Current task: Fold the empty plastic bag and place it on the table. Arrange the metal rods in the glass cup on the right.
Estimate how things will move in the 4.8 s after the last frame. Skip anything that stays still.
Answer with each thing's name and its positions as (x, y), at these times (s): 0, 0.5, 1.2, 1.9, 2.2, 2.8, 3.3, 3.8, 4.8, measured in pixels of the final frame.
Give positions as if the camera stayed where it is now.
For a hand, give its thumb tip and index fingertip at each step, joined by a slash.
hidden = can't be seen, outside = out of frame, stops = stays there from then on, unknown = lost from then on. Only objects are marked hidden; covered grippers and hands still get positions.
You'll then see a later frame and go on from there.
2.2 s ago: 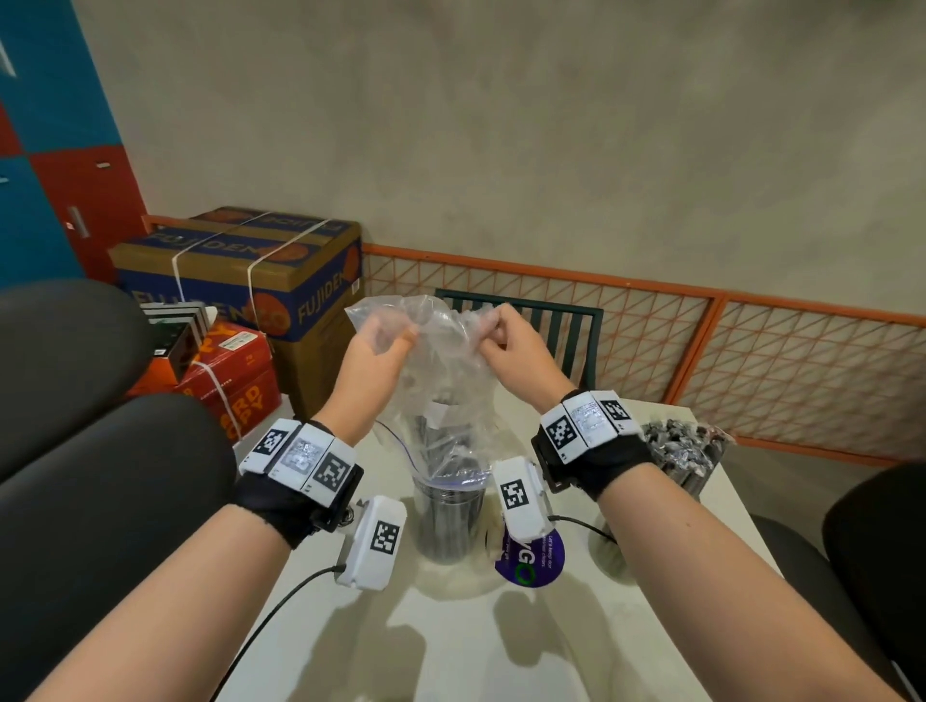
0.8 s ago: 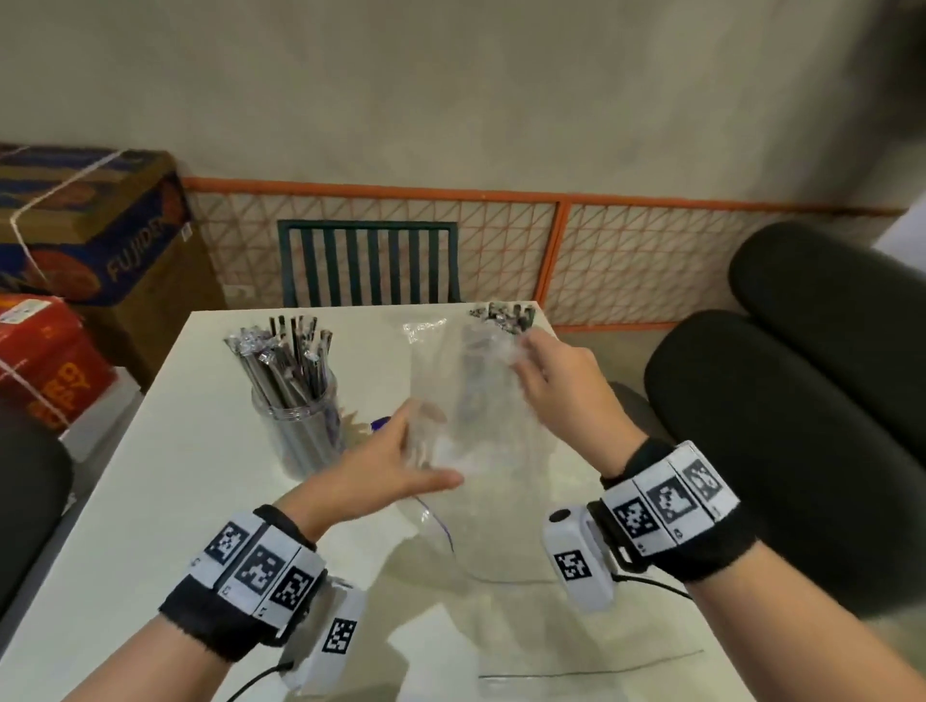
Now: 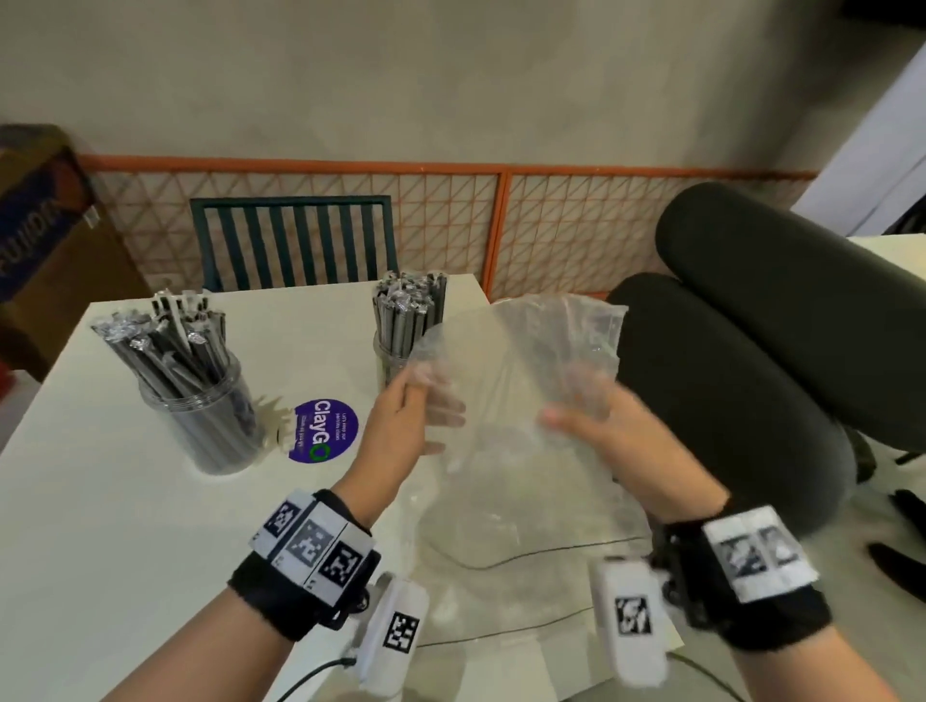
clear plastic zip bag: (521, 427) (484, 503) (488, 533) (487, 502) stops
left hand: (426, 366)/(453, 378) (406, 427)/(361, 394) (479, 616)/(477, 493) (424, 378)/(405, 363) (426, 319)/(386, 288) (431, 324)/(372, 278) (405, 317)/(372, 266) (450, 317)/(379, 277) (412, 332)/(394, 279)
right hand: (539, 408)/(540, 374) (544, 480)/(564, 517) (538, 588)/(490, 476) (465, 363)/(468, 315) (393, 342)/(442, 278) (430, 350)/(440, 289) (438, 346)/(434, 277) (422, 336)/(412, 293) (431, 329)/(426, 276)

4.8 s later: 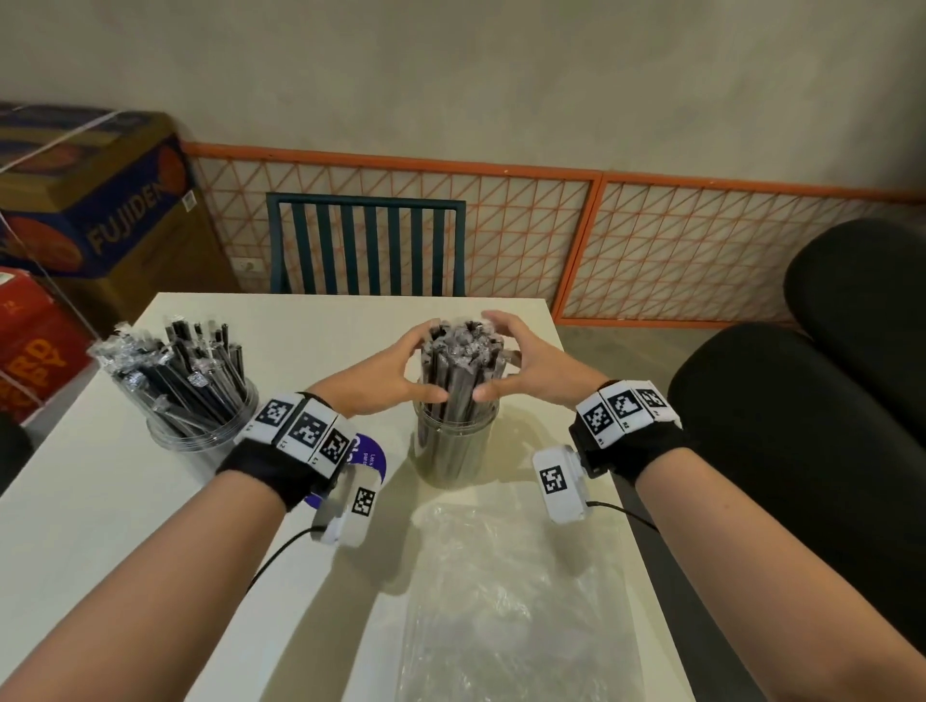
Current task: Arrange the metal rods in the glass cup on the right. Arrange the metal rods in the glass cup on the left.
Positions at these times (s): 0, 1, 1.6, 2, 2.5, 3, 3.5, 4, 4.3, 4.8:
bunch of wrapped metal rods: (184, 386) (184, 386) (184, 386) (184, 386) (184, 386) (184, 386) (181, 398) (178, 386) (165, 395) (195, 391)
left hand: (451, 393)/(442, 320) (484, 392)/(435, 324) (468, 404)/(434, 335) (488, 384)/(421, 322) (480, 382)/(420, 322) (237, 537)/(235, 507) (179, 415)/(148, 334) (179, 364)/(188, 334) (159, 404)/(205, 343) (208, 402)/(226, 341)
right hand: (476, 392)/(481, 319) (465, 398)/(471, 333) (476, 424)/(489, 349) (458, 396)/(466, 339) (475, 412)/(486, 351) (356, 488)/(353, 461) (101, 448)/(250, 333) (185, 383)/(205, 343) (155, 407)/(165, 364) (167, 411)/(208, 342)

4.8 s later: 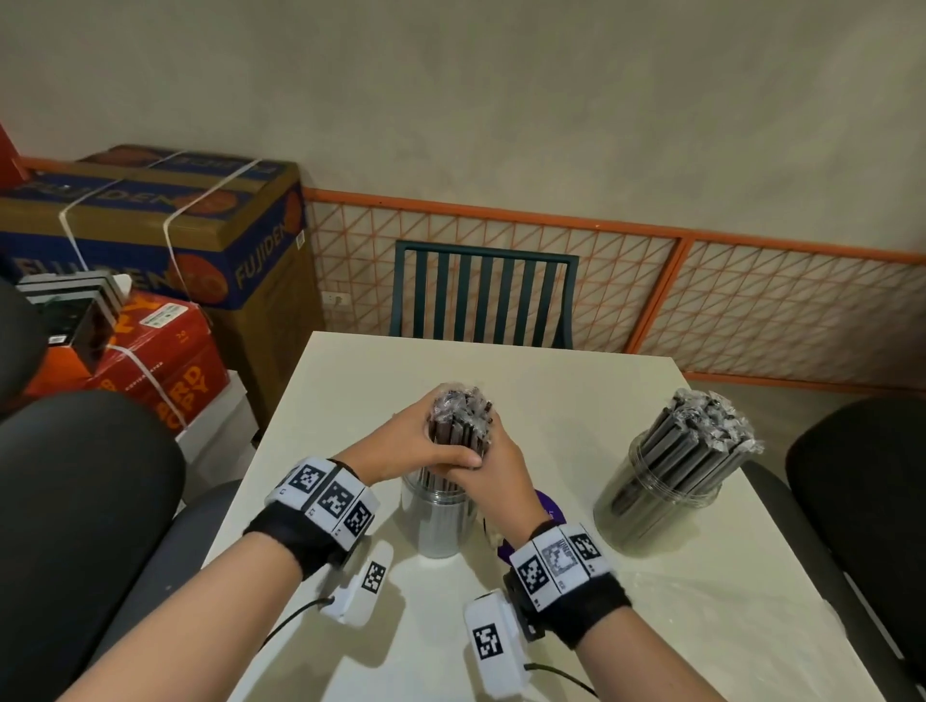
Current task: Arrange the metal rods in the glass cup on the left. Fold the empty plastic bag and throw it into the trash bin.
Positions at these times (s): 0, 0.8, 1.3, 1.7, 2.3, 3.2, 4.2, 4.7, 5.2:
clear plastic zip bag: (745, 644) (745, 644) (745, 644) (745, 644) (745, 644) (745, 644) (745, 644) (745, 644) outside
bunch of wrapped metal rods: (453, 446) (448, 447) (449, 460) (449, 456) (449, 462) (450, 461) (446, 467) stops
left hand: (480, 460)/(476, 399) (464, 448)/(459, 395) (476, 472)/(460, 375) (471, 489)/(464, 392) (466, 490)/(470, 426) (476, 494)/(469, 411) (399, 533)/(347, 479) outside/(574, 678) outside
right hand: (433, 464)/(460, 398) (444, 464)/(442, 406) (448, 473)/(464, 384) (433, 490)/(468, 417) (458, 488)/(453, 429) (440, 489)/(471, 408) (578, 518)/(565, 501) outside/(870, 697) outside

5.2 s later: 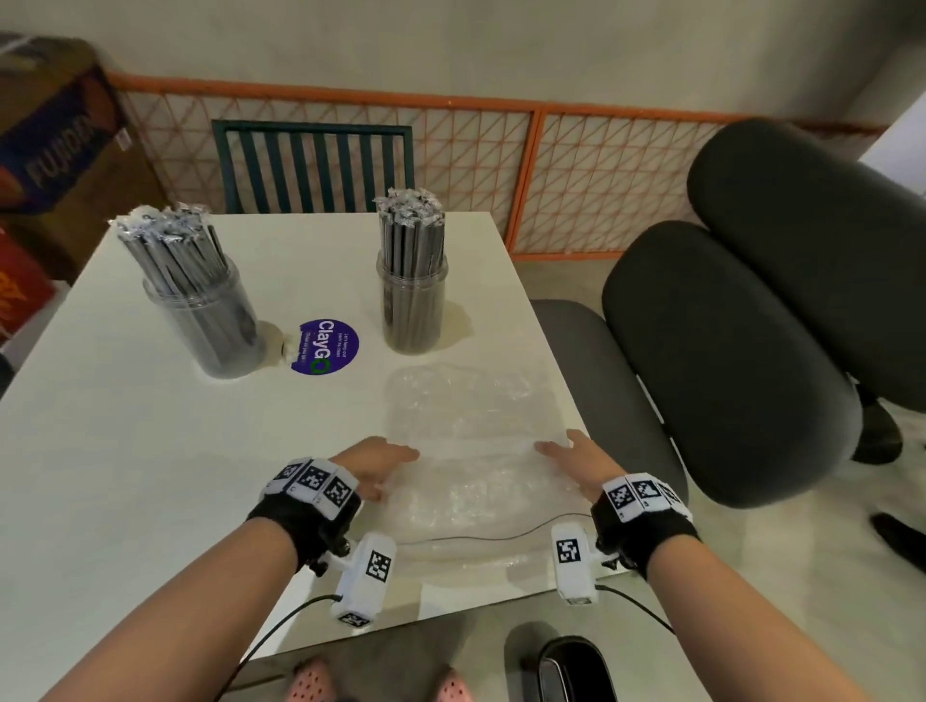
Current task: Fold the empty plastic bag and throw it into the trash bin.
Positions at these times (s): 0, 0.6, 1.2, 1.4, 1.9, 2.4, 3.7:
clear plastic zip bag: (477, 463) (479, 440) (463, 383) (473, 375) (480, 354) (462, 355) (470, 322)
left hand: (418, 456)/(408, 459) (374, 399)/(395, 413) (395, 360)/(396, 375) (394, 355)/(415, 335) (389, 374)/(401, 384) (471, 353)/(484, 344) (429, 315)/(419, 273)
right hand: (533, 440)/(562, 430) (553, 409)/(561, 406) (576, 324)/(597, 291) (524, 365)/(540, 316) (521, 326)/(528, 269) (486, 404)/(493, 377) (513, 291)/(512, 261)

